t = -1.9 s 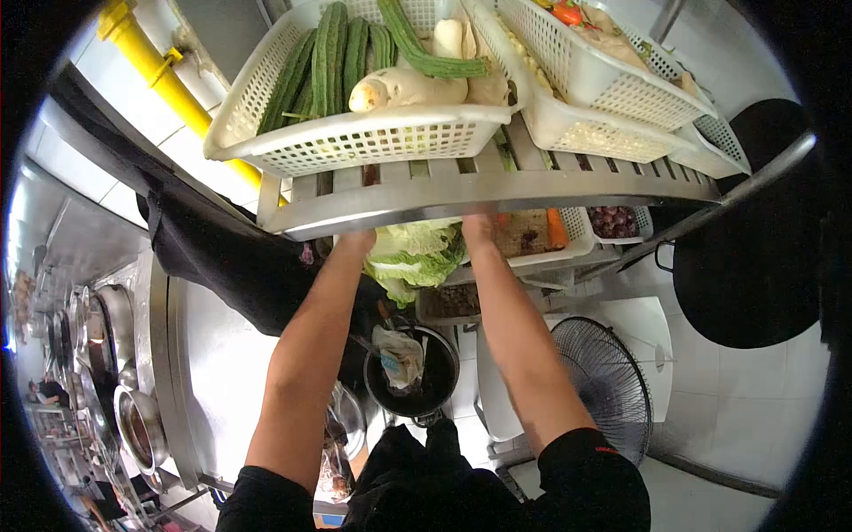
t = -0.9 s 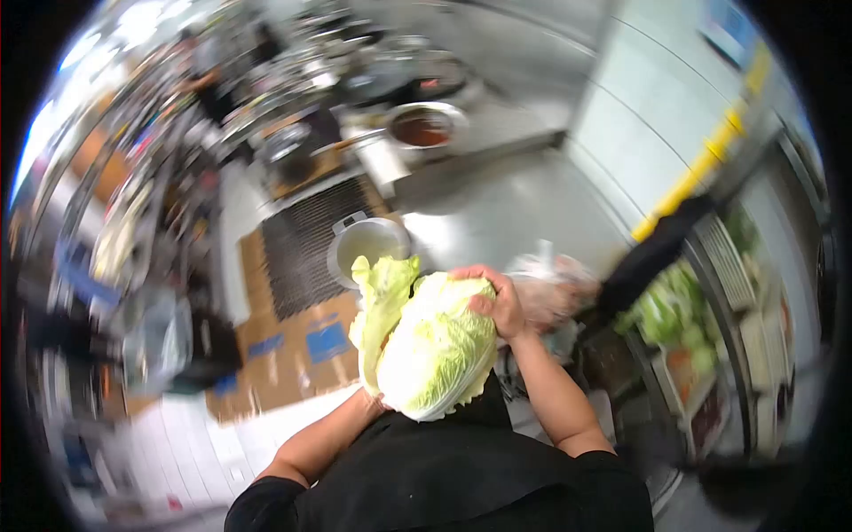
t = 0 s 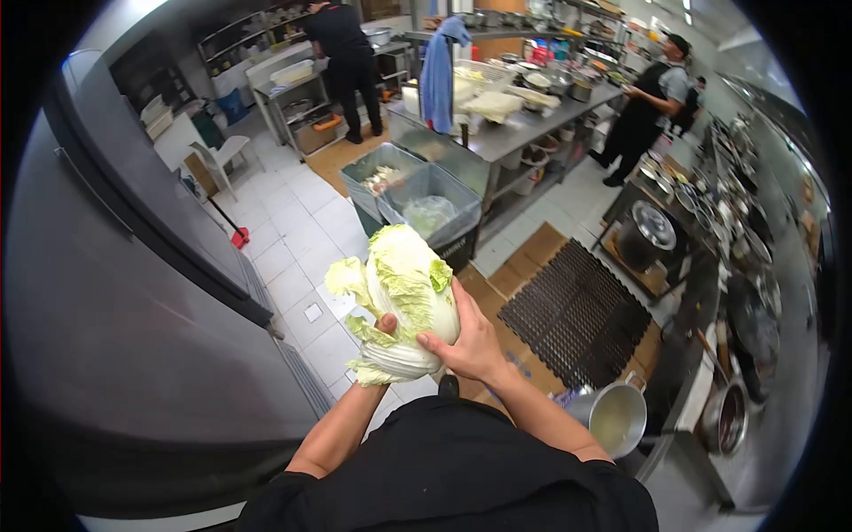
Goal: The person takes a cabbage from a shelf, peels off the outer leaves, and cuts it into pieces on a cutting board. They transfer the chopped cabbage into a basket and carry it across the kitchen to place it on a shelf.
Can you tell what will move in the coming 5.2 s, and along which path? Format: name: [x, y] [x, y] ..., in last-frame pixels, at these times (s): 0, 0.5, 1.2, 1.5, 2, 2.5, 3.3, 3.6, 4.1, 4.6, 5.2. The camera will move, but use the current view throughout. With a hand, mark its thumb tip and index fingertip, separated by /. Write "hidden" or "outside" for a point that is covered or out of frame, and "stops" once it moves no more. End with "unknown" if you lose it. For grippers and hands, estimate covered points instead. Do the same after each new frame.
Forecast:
napa cabbage head: [406, 301] [316, 253] [271, 167] [280, 144] [285, 133] [293, 100] [308, 91] [322, 84] [353, 75] [374, 58] [380, 56]
outer cabbage leaves: hidden hidden hidden [331, 168] [410, 178] [406, 177] [406, 177] [406, 177] [406, 177] hidden hidden
outer cabbage leaves: hidden hidden hidden hidden hidden hidden hidden [320, 72] [330, 92] [351, 89] hidden
left hand: [393, 311]/[417, 282] [312, 258]/[322, 245] [262, 172]/[280, 165] [264, 158]/[286, 154] [266, 135]/[285, 135] [283, 106]/[300, 110] [302, 97]/[316, 104] [311, 82]/[325, 88] [340, 73]/[353, 80] [367, 53]/[380, 55] [365, 49]/[379, 53]
right hand: [420, 336]/[457, 272] [329, 238]/[343, 222] [283, 187]/[276, 173] [283, 138]/[285, 131] [375, 156]/[393, 148] [288, 95]/[304, 84] [315, 73]/[317, 72] [329, 65]/[332, 66] [330, 81]/[340, 89] [356, 86]/[366, 86] [369, 66]/[383, 76]

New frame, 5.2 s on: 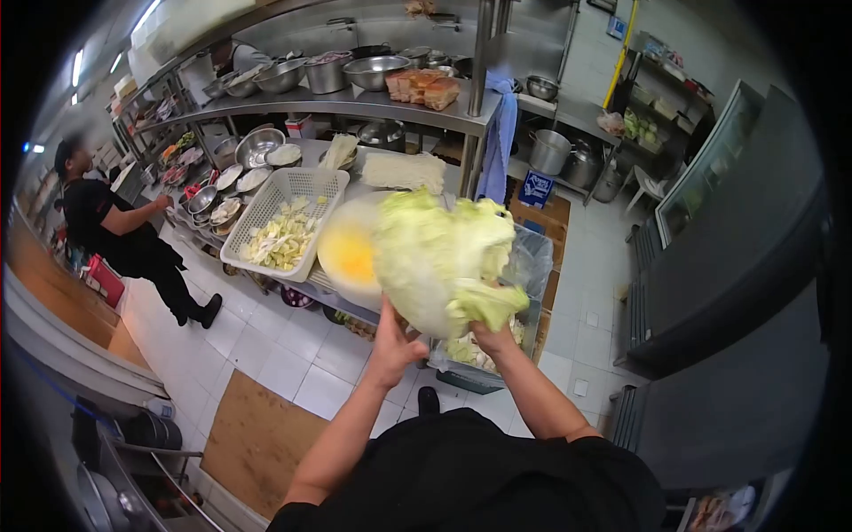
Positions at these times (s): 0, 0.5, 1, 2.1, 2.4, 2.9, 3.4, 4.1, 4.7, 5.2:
napa cabbage head: [439, 262] [396, 251] [407, 232] [404, 224] [402, 228] [398, 231] [407, 229] [396, 215] [375, 222] [324, 219]
outer cabbage leaves: hidden hidden hidden hidden hidden [466, 242] [497, 202] [439, 269] [423, 307] [459, 287]
left hand: [408, 324]/[404, 286] [375, 277]/[395, 265] [357, 255]/[405, 249] unknown
right hand: [463, 296]/[464, 270] [434, 266]/[447, 237] [438, 263]/[451, 233] [439, 243]/[442, 238] [449, 238]/[449, 238] [428, 266]/[434, 265] [445, 231]/[458, 212] [431, 262]/[442, 259] [444, 296]/[448, 286] [460, 284]/[480, 256]

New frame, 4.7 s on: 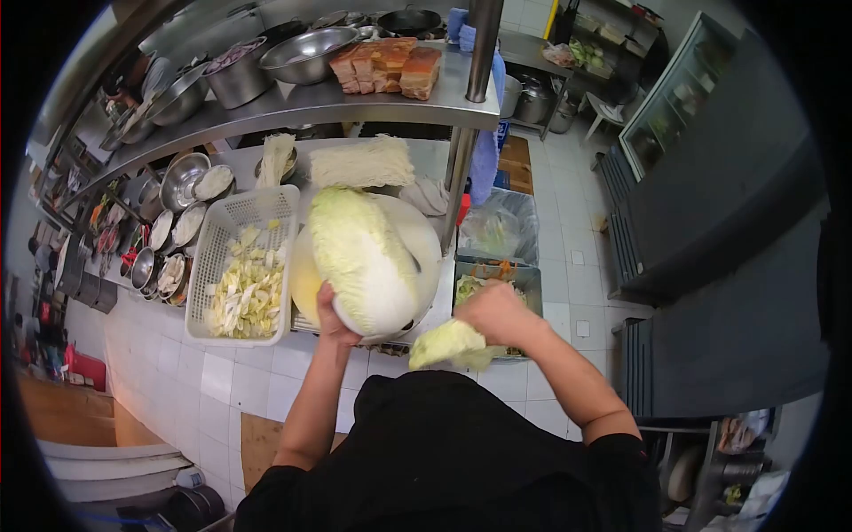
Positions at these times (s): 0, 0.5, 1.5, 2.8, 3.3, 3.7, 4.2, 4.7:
napa cabbage head: [362, 262] [292, 268] [353, 263] [351, 267] [340, 260] stops
large kitchen knife with dark handle: hidden [394, 265] [415, 269] [428, 270] [383, 251] [386, 262] [392, 273] [369, 260]
outer cabbage leaves: [449, 346] [470, 297] hidden hidden hidden hidden hidden hidden
left hand: [324, 280]/[358, 255] [266, 299]/[286, 273] [374, 278]/[374, 244] [374, 284]/[379, 218] [350, 281]/[343, 229] [353, 283]/[348, 228] [351, 288]/[344, 217] [339, 285]/[330, 236]
right hand: [469, 328]/[472, 317] [471, 293]/[485, 255] [428, 301]/[439, 290] [444, 299]/[455, 301] [397, 272]/[412, 267] [381, 264]/[401, 270] [389, 275]/[405, 270] [382, 282]/[404, 281]

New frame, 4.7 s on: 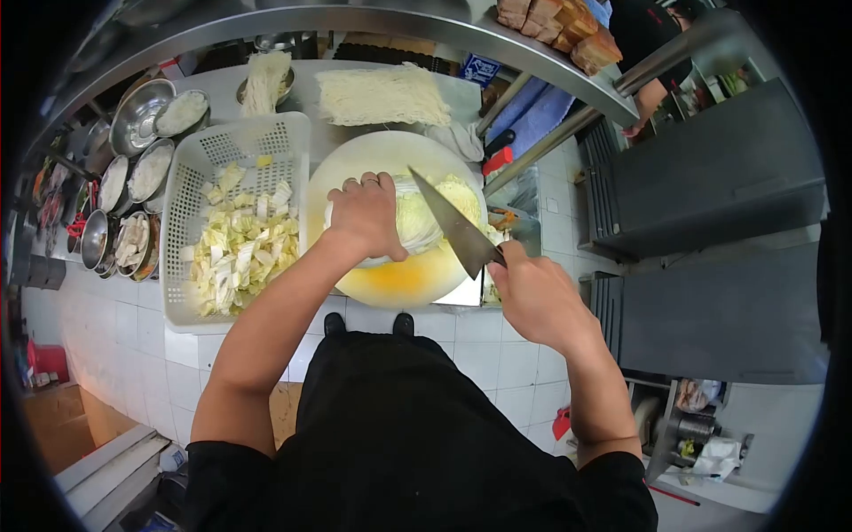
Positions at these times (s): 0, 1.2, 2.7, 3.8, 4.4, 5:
napa cabbage head: [389, 223] [382, 224] [373, 228] stops
large kitchen knife with dark handle: [461, 230] [440, 229] [408, 228] [410, 240] [406, 232] [412, 251]
left hand: [393, 249]/[376, 185] [385, 257]/[359, 188] [383, 261]/[351, 199] [359, 223]/[348, 210] [365, 226]/[352, 206] [371, 229]/[359, 209]
right hand: [497, 265]/[511, 262] [479, 263]/[501, 264] [435, 259]/[456, 257] [458, 285]/[475, 269] [453, 273]/[476, 266] [413, 255]/[435, 261]

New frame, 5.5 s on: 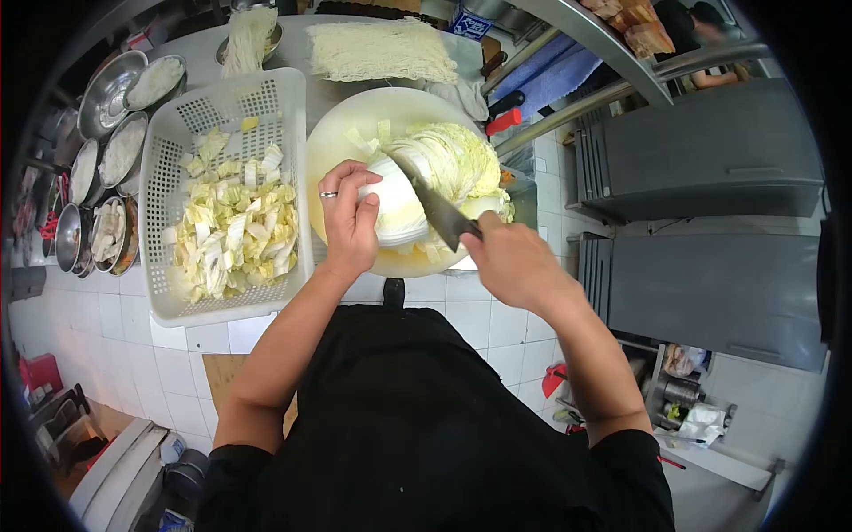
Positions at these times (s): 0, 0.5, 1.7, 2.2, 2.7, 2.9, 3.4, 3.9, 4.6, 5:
napa cabbage head: [393, 203] [392, 203] [394, 208] [399, 213] [391, 206] [388, 204] [387, 211] [385, 218] [370, 234] [366, 253]
large kitchen knife with dark handle: [438, 210] [444, 217] [432, 225] [447, 227] [417, 203] [408, 202] [418, 215] [403, 220] [404, 216] [410, 221]
right hand: [471, 234]/[491, 237] [492, 263]/[519, 261] [437, 230]/[456, 226] [496, 270]/[520, 268] [453, 221]/[477, 228] [431, 226]/[458, 230] [445, 237]/[468, 263] [411, 243]/[426, 250] [431, 236]/[445, 243] [446, 233]/[458, 234]

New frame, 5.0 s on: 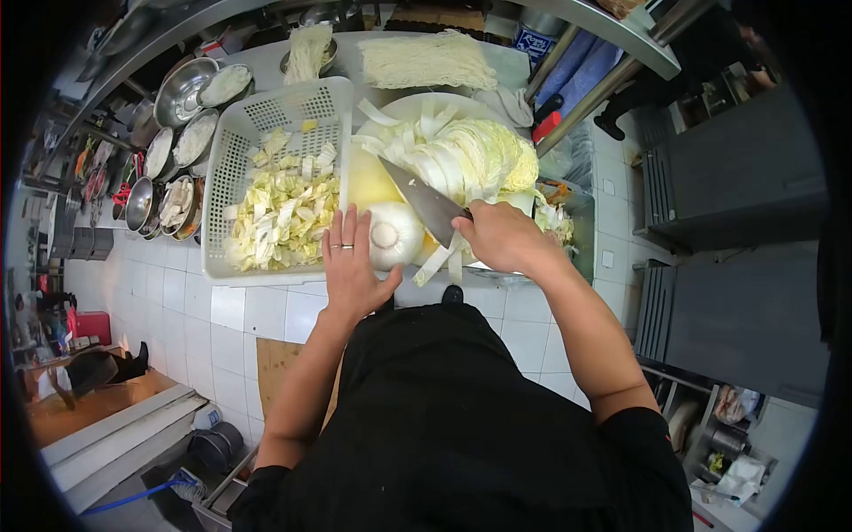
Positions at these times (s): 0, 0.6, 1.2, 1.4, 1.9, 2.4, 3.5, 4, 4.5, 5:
napa cabbage head: [391, 235] [388, 233] [383, 227] [386, 225] [391, 229] [393, 230] [383, 225] [379, 219] stops
large kitchen knife with dark handle: [429, 205] [416, 200] [420, 208] [420, 206] [424, 206] [409, 205] [414, 212] [423, 212] [403, 206] [399, 211]
left hand: [387, 262]/[367, 211] [397, 258]/[365, 212] [390, 261]/[374, 200] [400, 252]/[382, 195] [364, 250]/[378, 196] [385, 254]/[373, 206] [390, 249]/[382, 211] [364, 232]/[374, 196] [368, 243]/[371, 215] [373, 244]/[372, 217]
right hand: [460, 216]/[478, 222] [446, 223]/[466, 230] [446, 224]/[468, 227] [447, 224]/[469, 226] [453, 223]/[474, 224] [432, 225]/[450, 231] [434, 230]/[458, 233] [447, 230]/[468, 233] [424, 223]/[444, 230] [419, 235]/[441, 238]

